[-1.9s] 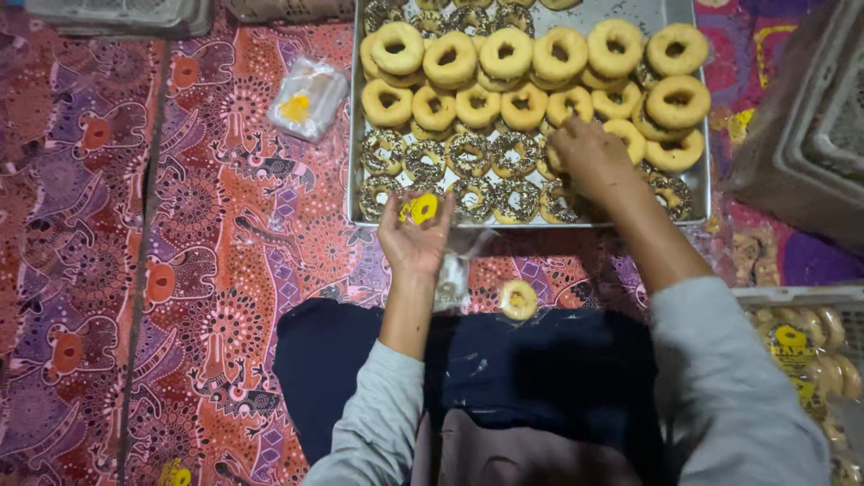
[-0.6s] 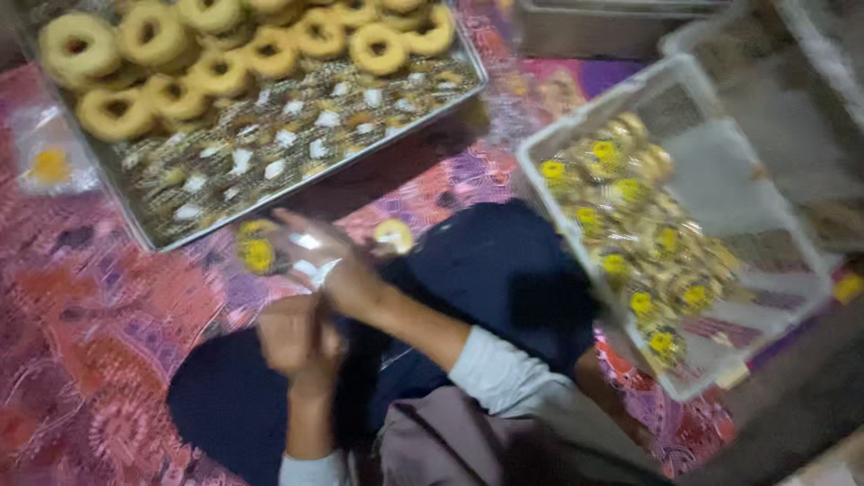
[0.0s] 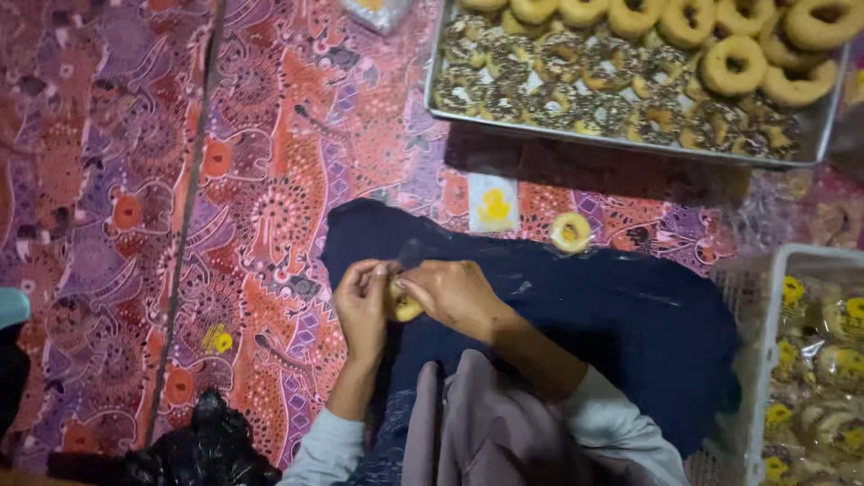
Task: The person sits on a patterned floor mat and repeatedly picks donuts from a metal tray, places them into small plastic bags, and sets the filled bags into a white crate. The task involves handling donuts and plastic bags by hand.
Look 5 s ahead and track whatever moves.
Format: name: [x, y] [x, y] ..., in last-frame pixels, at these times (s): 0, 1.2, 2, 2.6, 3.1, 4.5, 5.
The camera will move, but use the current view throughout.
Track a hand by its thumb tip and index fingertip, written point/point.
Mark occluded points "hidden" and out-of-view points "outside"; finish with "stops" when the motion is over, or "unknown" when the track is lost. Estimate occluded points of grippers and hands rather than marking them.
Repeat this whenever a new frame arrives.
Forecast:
donut in a sealed clear bag: [570, 232] [570, 232] [570, 232] [570, 232] [570, 232] hidden [589, 215]
chocolate sprinkle donut: [404, 300] [419, 293] [417, 306] [415, 314] [435, 328] [556, 227] [573, 218]
clear bag with yellow logo: [404, 293] [416, 288] [415, 302] [414, 312] [436, 327] [557, 227] [574, 219]
left hand: [381, 269]/[385, 266] [409, 275]/[412, 268] [389, 278]/[390, 265] [372, 281]/[383, 272] [416, 305]/[419, 300] [559, 216]/[564, 216] [544, 201]/[560, 196]
right hand: [411, 282]/[409, 276] [420, 268]/[410, 247] [401, 268]/[390, 249] [416, 292]/[407, 270] [441, 287]/[427, 281] [583, 216]/[577, 220] [622, 238]/[629, 224]

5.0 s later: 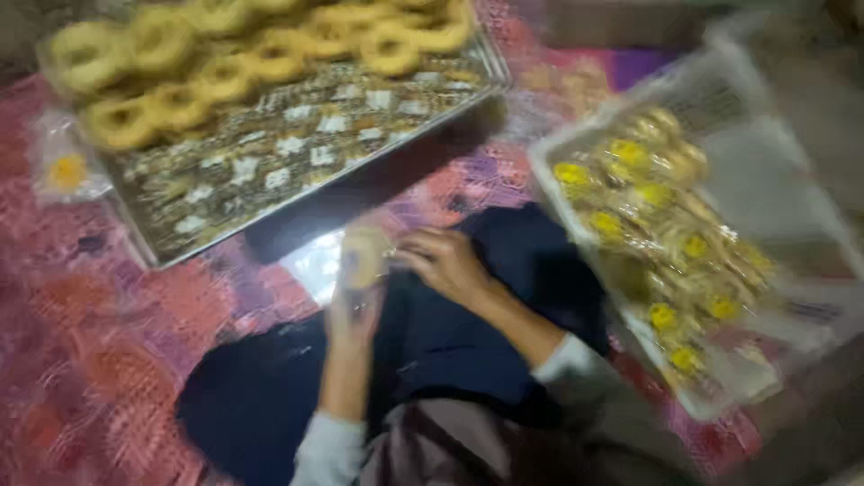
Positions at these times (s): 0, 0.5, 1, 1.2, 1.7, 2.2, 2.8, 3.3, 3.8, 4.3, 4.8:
donut in a sealed clear bag: [367, 251] [428, 242] [454, 253] [464, 253] [658, 317] [733, 336] hidden hidden hidden hidden hidden
chocolate sprinkle donut: [360, 261] [387, 256] [420, 272] [436, 272] [649, 324] [730, 340] hidden hidden hidden hidden hidden
clear bag with yellow logo: [362, 261] [389, 257] [423, 273] [440, 272] [652, 325] [730, 340] hidden hidden hidden hidden hidden
thick pack of plastic bags: [67, 159] [67, 159] [67, 159] [67, 159] [67, 159] [67, 159] [67, 159] [67, 159] [67, 159] [67, 159] [50, 150]
left hand: [335, 259]/[349, 243] [360, 251]/[380, 230] [407, 282]/[415, 253] [430, 278]/[427, 248] [605, 363]/[652, 348] [479, 329]/[482, 305] [421, 324]/[418, 303] [396, 313]/[390, 294] [309, 318]/[297, 299] [130, 274]/[126, 271] [128, 257]/[129, 247]
right hand: [399, 255]/[395, 241] [708, 271]/[732, 250] [717, 264]/[727, 261] [707, 264]/[706, 262] [673, 331]/[654, 306] [738, 335]/[741, 321] [720, 252]/[748, 234] [658, 251]/[704, 195] [641, 254]/[658, 210] [200, 286]/[185, 263] [92, 184]/[79, 161]

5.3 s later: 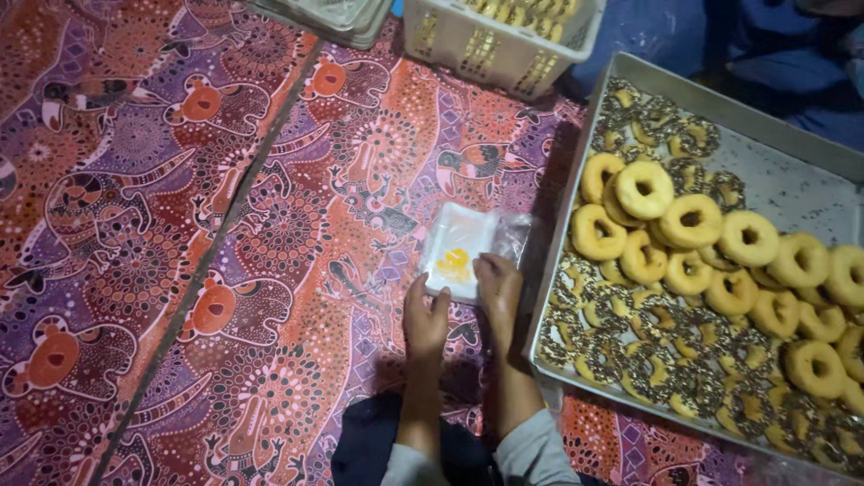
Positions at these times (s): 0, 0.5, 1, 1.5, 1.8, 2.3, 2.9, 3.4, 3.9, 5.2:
thick pack of plastic bags: [459, 251] [454, 246] [464, 236] [429, 266] stops
thin bundle of plastic bags: hidden hidden [453, 241] [410, 299] [407, 404] outside [372, 478] outside outside outside
left hand: [446, 290]/[426, 274] [450, 288]/[424, 272] [452, 285]/[432, 264] [419, 344]/[418, 338] outside/[449, 472] outside outside outside outside outside
right hand: [480, 263]/[485, 254] [466, 257]/[478, 253] [473, 266]/[472, 257] [487, 383]/[498, 348] outside/[525, 475] outside outside outside outside outside

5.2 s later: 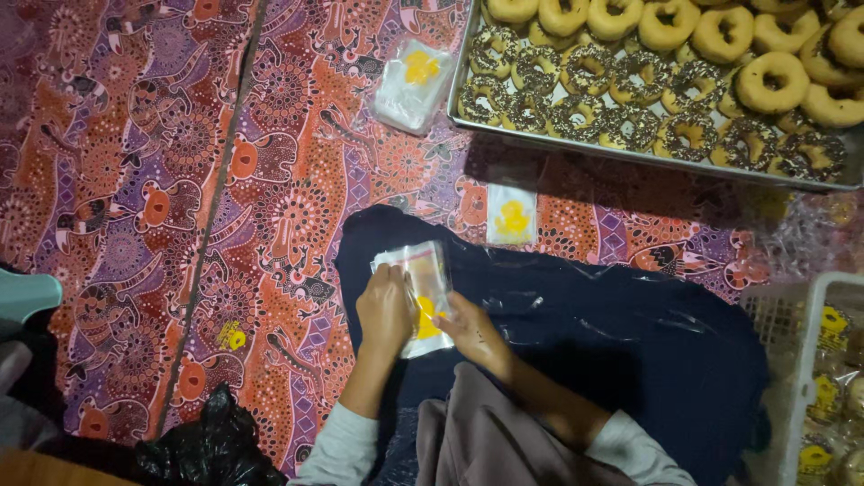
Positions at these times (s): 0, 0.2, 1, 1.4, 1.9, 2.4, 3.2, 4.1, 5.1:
thin bundle of plastic bags: [417, 298] [423, 288] [514, 216] [525, 209] [515, 202] stops
chocolate sprinkle donut: outside outside outside outside outside outside [611, 121] [389, 288] [391, 278]
clear bag with yellow logo: hidden hidden hidden hidden [701, 90] [629, 29] [655, 94] [373, 281] [385, 269]
left hand: [406, 278]/[401, 279] [416, 274]/[409, 267] [512, 209]/[518, 195] [523, 165]/[519, 130] [630, 93]/[617, 59] [552, 39]/[594, 36] [611, 194]/[599, 159] [380, 251]/[384, 240] [377, 259]/[366, 242]
right hand: [435, 318]/[444, 306] [442, 310]/[452, 294] [529, 211]/[554, 186] [562, 200]/[575, 171] [661, 141]/[659, 133] [839, 40]/outside [615, 166]/[654, 100] [398, 271]/[397, 260] [421, 263]/[412, 256]

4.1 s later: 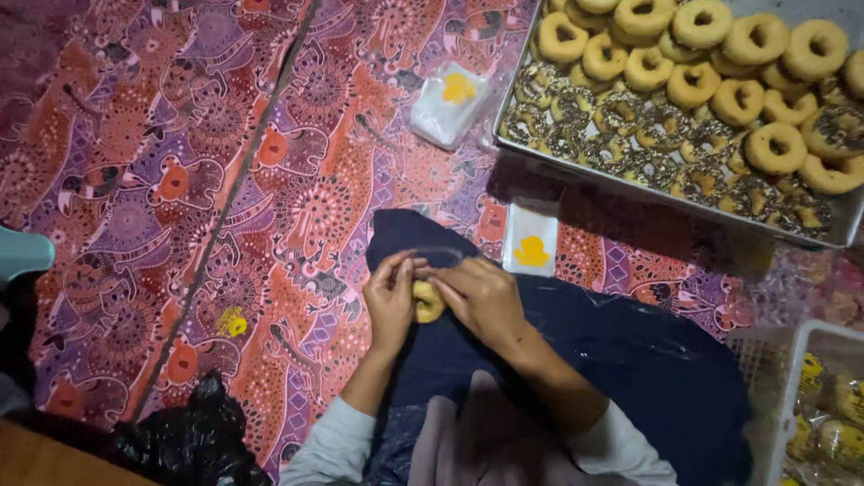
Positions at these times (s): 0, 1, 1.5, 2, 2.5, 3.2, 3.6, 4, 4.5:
chocolate sprinkle donut: [427, 300] [420, 294] [414, 239] [573, 268] [592, 286] stops
clear bag with yellow logo: [429, 289] [421, 284] [417, 236] [574, 267] [592, 286] stops
chocolate sprinkle donut: [836, 131] [836, 131] [836, 131] [836, 131] [836, 131] [836, 131] [836, 131] [839, 136] [663, 194]
clear bag with yellow logo: hidden hidden hidden hidden hidden [586, 228] [635, 198] [614, 150] [633, 161]
left hand: [412, 265]/[416, 255] [403, 272]/[393, 254] [388, 265]/[394, 273] [524, 238]/[523, 222] [516, 241]/[519, 233] [572, 215]/[576, 204] [635, 169]/[627, 141] [598, 125]/[609, 131] [604, 149]/[629, 137]
right hand: [436, 285]/[436, 274] [443, 283]/[433, 275] [456, 253]/[456, 257] [584, 259]/[588, 251] [561, 230]/[575, 231] [599, 243]/[613, 219] [651, 225]/[654, 206] [790, 153]/[861, 143] [642, 219]/[691, 186]

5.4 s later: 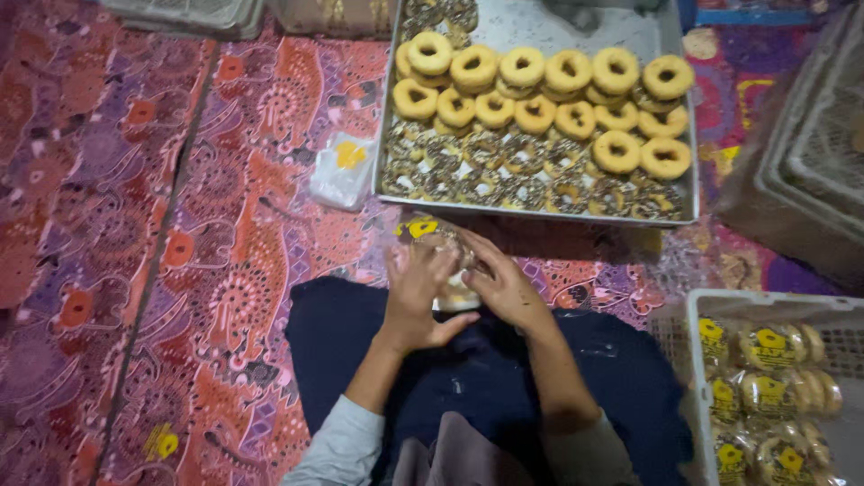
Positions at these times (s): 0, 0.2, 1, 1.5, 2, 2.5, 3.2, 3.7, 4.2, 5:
chocolate sprinkle donut: [519, 292] [519, 292] [519, 292] [519, 292] [519, 292] [525, 282] [537, 262] [834, 371] hidden hidden
clear bag with yellow logo: [519, 292] [519, 292] [519, 292] [519, 292] [519, 292] [520, 281] [521, 263] [824, 373] hidden hidden
chocolate sprinkle donut: [443, 251] [413, 283] [360, 348] [372, 357] [360, 321] [513, 288] [535, 264] [852, 366] [839, 323] [839, 323]
clear bag with yellow logo: [432, 240] [402, 281] [361, 346] [372, 351] [360, 321] [511, 287] [535, 265] [853, 366] [840, 323] [840, 323]
clear bag with yellow logo: hidden hidden hidden hidden hidden hidden hidden hidden [444, 256] [482, 232]
left hand: [465, 299]/[437, 246] [420, 307]/[418, 296] [352, 333]/[358, 324] [334, 338]/[343, 327] [335, 335]/[342, 346] [480, 283]/[470, 280] [536, 288]/[530, 255] [553, 298]/[553, 274] [441, 262]/[440, 257] [471, 234]/[469, 223]
right hand: [463, 272]/[462, 231] [437, 290]/[433, 270] [369, 308]/[357, 284] [385, 342]/[374, 332] [390, 312]/[398, 321] [518, 282]/[522, 279] [576, 274]/[581, 269] outside/[855, 392] [810, 329]/[827, 317] [500, 251]/[499, 236]

